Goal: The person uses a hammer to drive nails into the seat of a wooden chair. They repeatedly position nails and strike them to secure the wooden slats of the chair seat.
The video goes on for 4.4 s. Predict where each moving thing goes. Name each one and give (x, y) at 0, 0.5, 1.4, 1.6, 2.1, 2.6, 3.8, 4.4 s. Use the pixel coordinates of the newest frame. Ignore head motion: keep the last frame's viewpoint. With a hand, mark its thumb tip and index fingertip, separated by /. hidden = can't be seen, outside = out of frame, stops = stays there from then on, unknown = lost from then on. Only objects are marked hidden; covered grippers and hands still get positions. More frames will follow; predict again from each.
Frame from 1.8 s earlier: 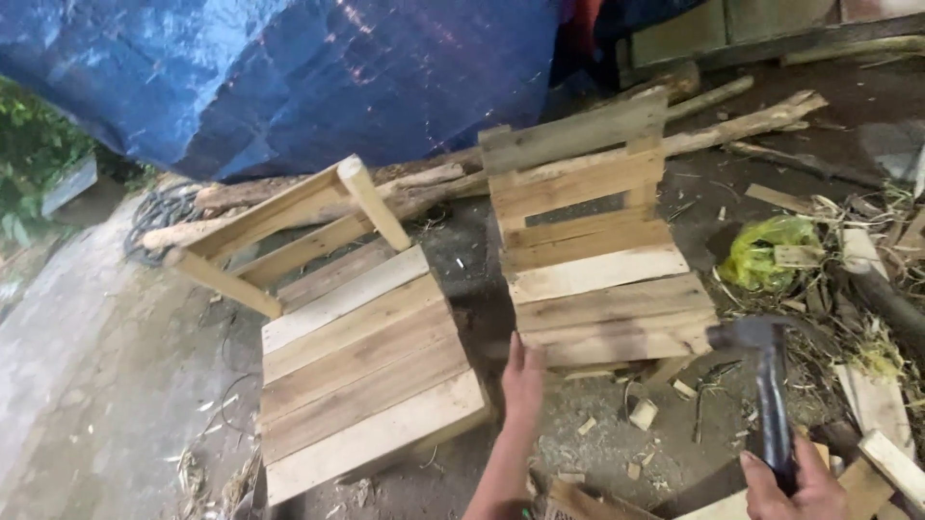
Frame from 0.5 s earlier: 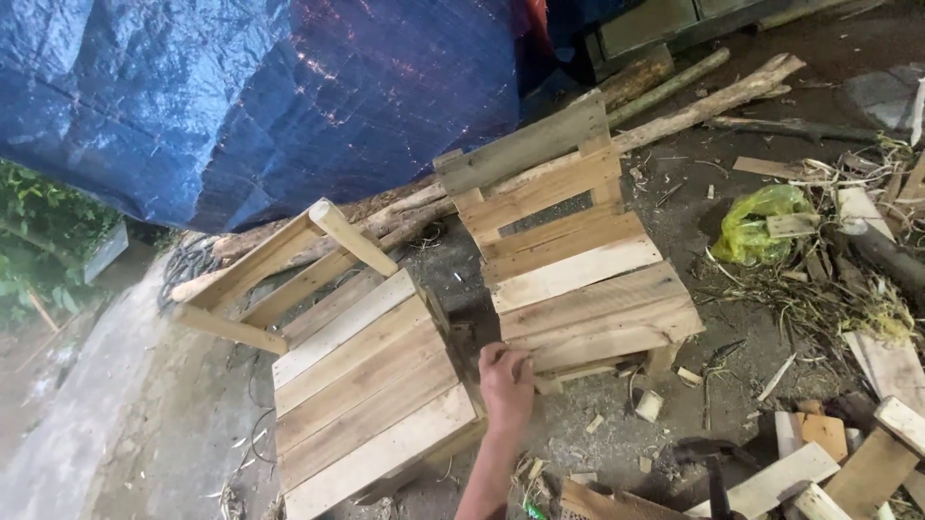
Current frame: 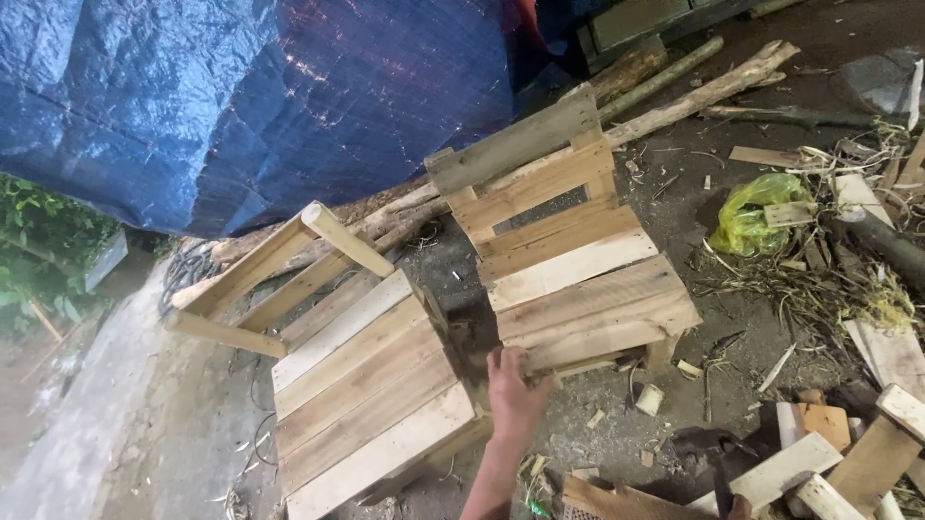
left hand: (551, 382)/(528, 356) (545, 381)/(529, 356) (540, 376)/(517, 350) (541, 374)/(517, 351) (513, 369)/(493, 343) (516, 358)/(504, 348) (509, 335)/(499, 335) (511, 336)/(490, 328)

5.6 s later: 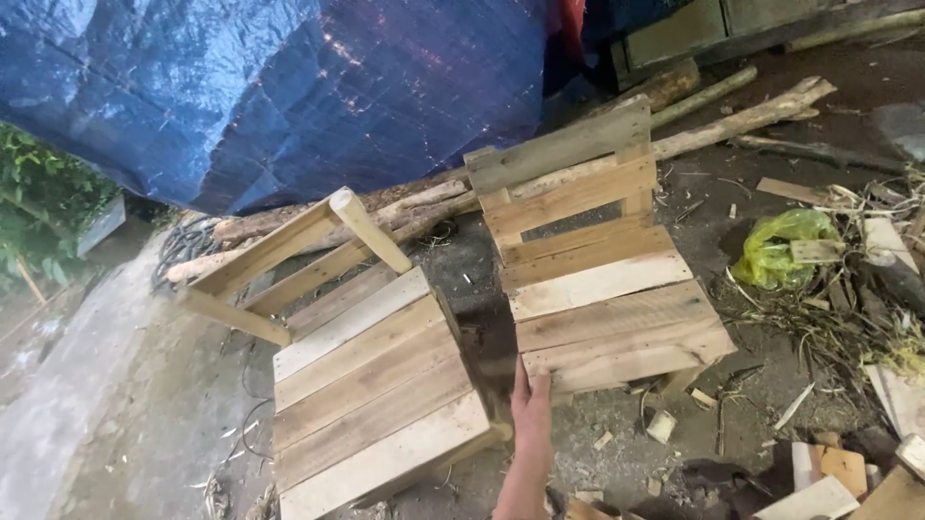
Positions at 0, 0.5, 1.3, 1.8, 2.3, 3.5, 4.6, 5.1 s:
claw hammer with black handle: hidden hidden (615, 387) (593, 384) (594, 391) (592, 409) (612, 385) (618, 383)
left hand: (546, 367)/(519, 355) (545, 367)/(522, 359) (530, 343)/(525, 349) (533, 347)/(526, 347) (519, 339)/(522, 347) (521, 338)/(535, 341) (521, 338)/(538, 339) (528, 340)/(543, 342)

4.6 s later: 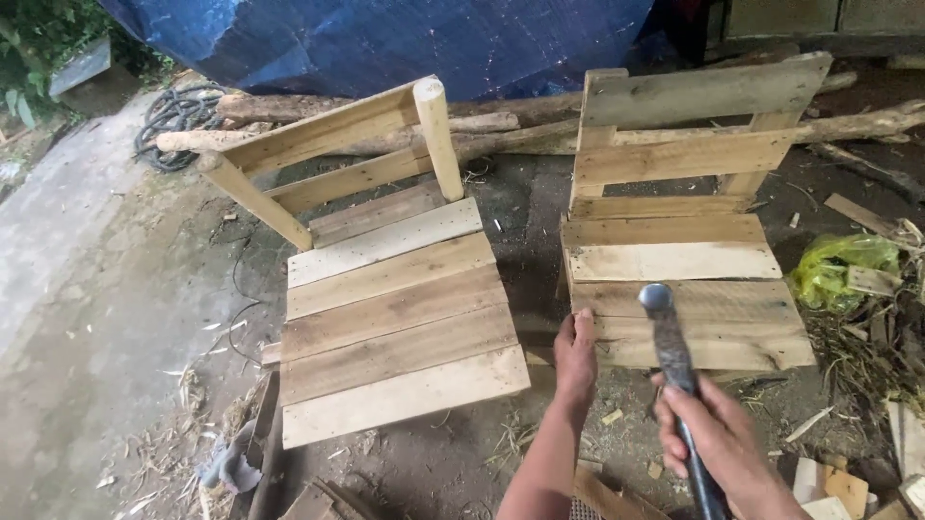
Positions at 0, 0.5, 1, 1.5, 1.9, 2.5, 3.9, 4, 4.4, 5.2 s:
claw hammer with black handle: (679, 378) (679, 376) (676, 384) (673, 378) (665, 385) (650, 411) (673, 375) (694, 369) (682, 381) (680, 367)
right hand: (669, 396)/(651, 389) (679, 424)/(696, 358) (675, 396)/(651, 379) (664, 360)/(638, 357) (653, 364)/(624, 363) (647, 409)/(617, 398) (666, 382)/(643, 363) (678, 386)/(669, 361) (677, 420)/(693, 355) (675, 393)/(665, 323)

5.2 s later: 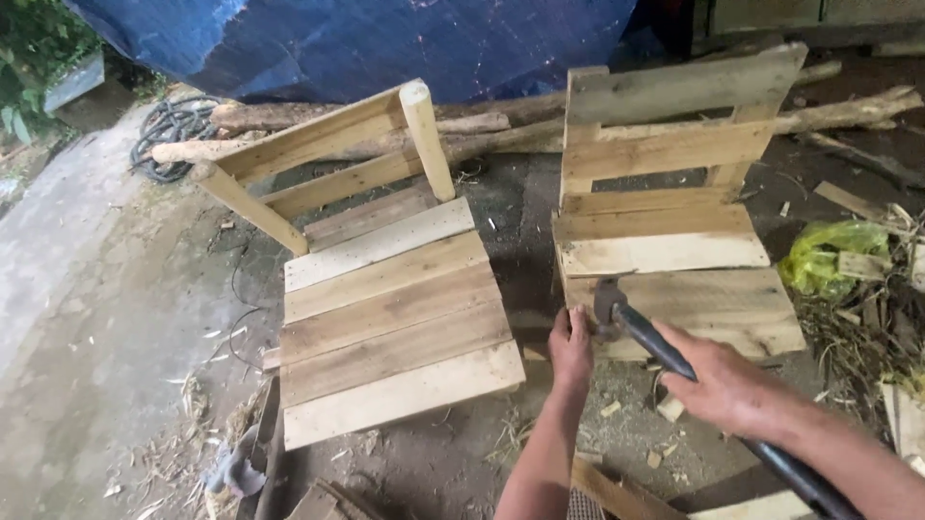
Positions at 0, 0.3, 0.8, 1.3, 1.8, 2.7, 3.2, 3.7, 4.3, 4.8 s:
claw hammer with black handle: (669, 360) (663, 363) (652, 368) (661, 370) (670, 382) (664, 374) (662, 367) (667, 361) (663, 372) (649, 394)
right hand: (664, 384)/(653, 317) (662, 380)/(650, 314) (664, 393)/(641, 323) (664, 413)/(668, 335) (669, 425)/(682, 351) (660, 419)/(671, 342) (657, 411)/(668, 334) (662, 407)/(679, 332) (661, 421)/(680, 344) (650, 435)/(669, 359)

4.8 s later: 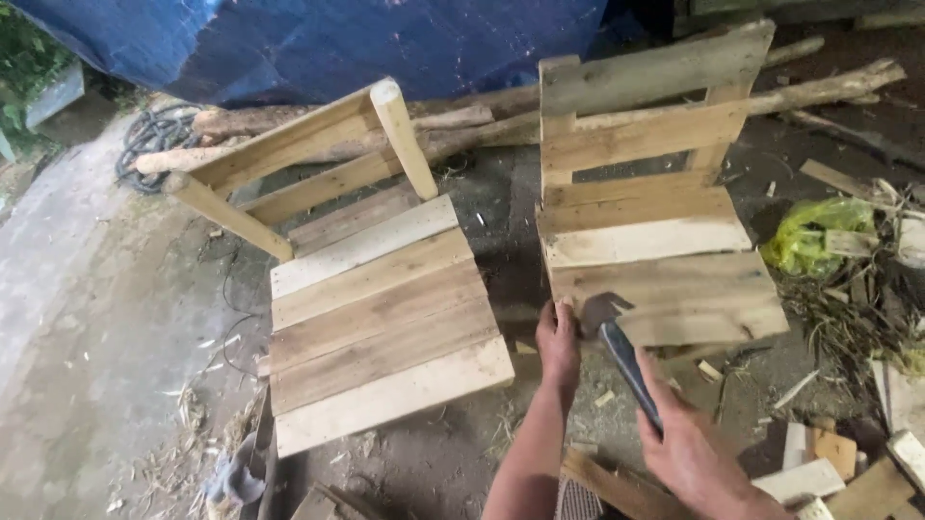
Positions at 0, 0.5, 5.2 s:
claw hammer with black handle: (634, 380) (625, 383) (666, 327)
left hand: (564, 297)/(553, 301) (566, 300)/(577, 303) (543, 243)/(555, 250)
right hand: (637, 420)/(652, 343) (635, 429)/(641, 355) (664, 375)/(689, 317)

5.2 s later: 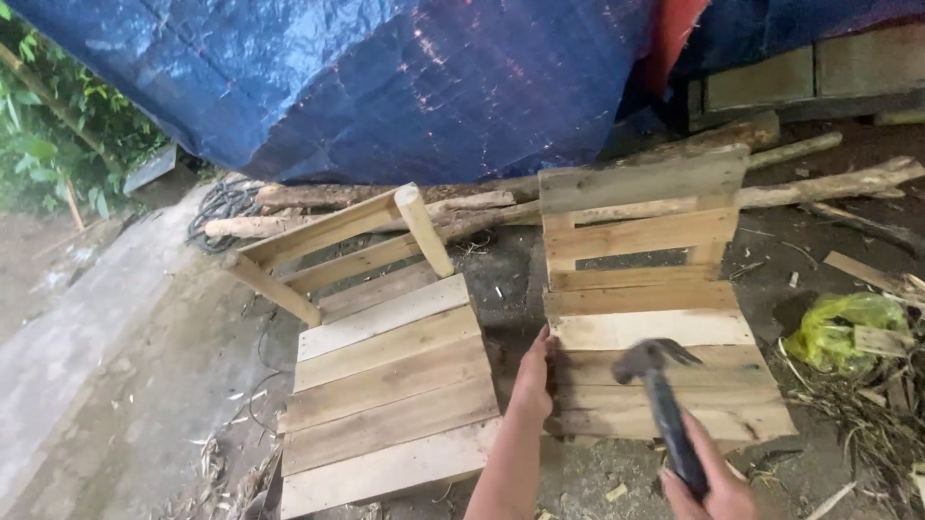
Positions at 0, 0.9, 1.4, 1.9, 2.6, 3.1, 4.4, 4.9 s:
claw hammer with black handle: (669, 423) (600, 368) (665, 396) (811, 405) (777, 385) (805, 463) (833, 508) (824, 498)
left hand: (542, 330)/(556, 335) (549, 334)/(547, 323) (552, 339)/(542, 332) (573, 335)/(547, 340) (575, 332)/(553, 335) (638, 403)/(606, 349) (687, 441)/(684, 377) (670, 445)/(674, 391)
right hand: (666, 475)/(692, 414) (597, 399)/(610, 342) (661, 438)/(681, 379) (786, 429)/(835, 377) (760, 407)/(792, 349) (782, 499)/(832, 446) outside/(855, 477) outside/(848, 469)

